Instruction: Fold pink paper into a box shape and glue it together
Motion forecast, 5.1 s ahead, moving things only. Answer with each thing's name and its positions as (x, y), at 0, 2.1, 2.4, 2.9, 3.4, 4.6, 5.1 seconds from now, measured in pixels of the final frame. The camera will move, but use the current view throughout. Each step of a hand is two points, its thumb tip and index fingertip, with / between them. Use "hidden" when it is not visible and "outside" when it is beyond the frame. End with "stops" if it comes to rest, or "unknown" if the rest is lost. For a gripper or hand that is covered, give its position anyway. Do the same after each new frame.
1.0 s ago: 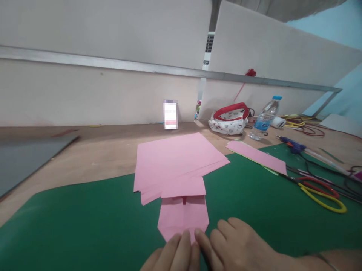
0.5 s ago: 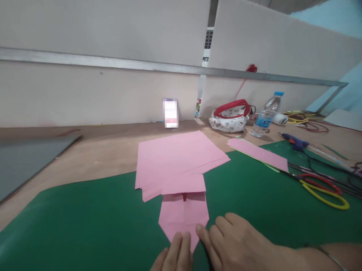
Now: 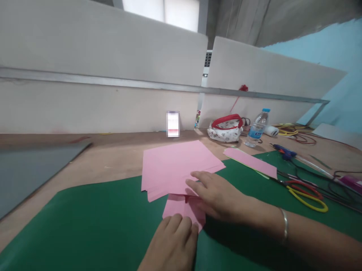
folded pink paper: (184, 209) (173, 206) (171, 208) (181, 210) (180, 221) (177, 228) (173, 229)
right hand: (197, 199)/(187, 183) (190, 207)/(188, 202) (204, 196)/(203, 197) (190, 185)/(191, 184) (186, 197)/(190, 201) (185, 212)/(179, 214) (185, 199)/(177, 196)

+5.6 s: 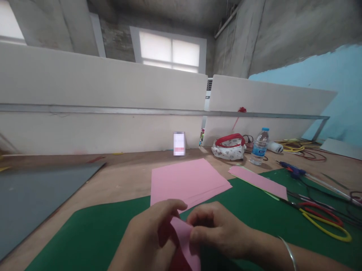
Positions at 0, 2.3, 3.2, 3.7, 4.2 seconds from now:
folded pink paper: (183, 243) (185, 247) (181, 242) (181, 248) (185, 260)
right hand: (188, 239)/(185, 239) (207, 252)/(219, 252) (196, 249)/(201, 249) (191, 248)/(193, 252) (187, 255)/(192, 262)

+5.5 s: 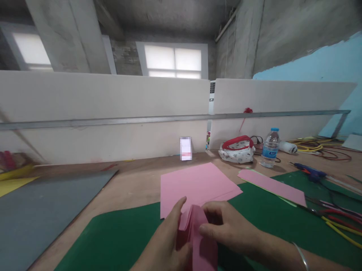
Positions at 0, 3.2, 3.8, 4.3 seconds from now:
folded pink paper: (197, 237) (208, 247) (210, 249) (211, 245)
left hand: (187, 242)/(186, 200) outside/(213, 224) (190, 265)/(203, 238) (183, 268)/(205, 229)
right hand: (203, 233)/(195, 231) (213, 228)/(206, 225) (213, 229)/(207, 224) (213, 220)/(203, 222)

